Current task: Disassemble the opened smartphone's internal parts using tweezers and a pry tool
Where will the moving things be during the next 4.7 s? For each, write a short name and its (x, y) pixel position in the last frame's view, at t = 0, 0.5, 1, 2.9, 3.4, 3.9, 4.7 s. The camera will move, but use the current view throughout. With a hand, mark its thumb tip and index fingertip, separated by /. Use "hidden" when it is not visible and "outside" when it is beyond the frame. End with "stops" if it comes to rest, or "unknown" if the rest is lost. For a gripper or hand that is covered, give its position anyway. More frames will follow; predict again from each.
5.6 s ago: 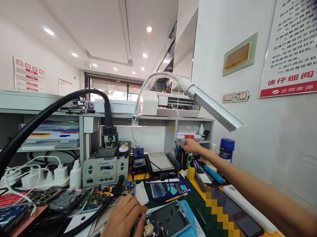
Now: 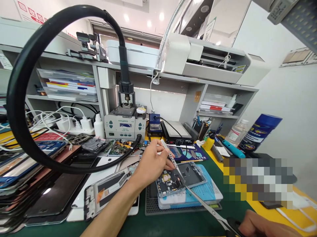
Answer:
thin white and amber adhesive strip: (171, 158) (171, 155) (174, 154) hidden hidden hidden (194, 137)
metal tweezers: hidden hidden hidden hidden hidden (226, 121) (251, 119)
left hand: (172, 148)/(170, 149) (172, 143)/(163, 145) (175, 143)/(167, 145) unknown

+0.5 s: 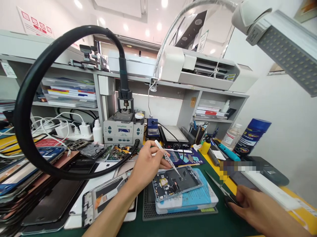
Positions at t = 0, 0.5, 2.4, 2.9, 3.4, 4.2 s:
thin white and amber adhesive strip: (168, 159) (171, 158) hidden hidden hidden (190, 141)
metal tweezers: hidden hidden hidden hidden (219, 126) (241, 124)
right hand: (230, 201)/(242, 206) (208, 173)/(211, 183) unknown

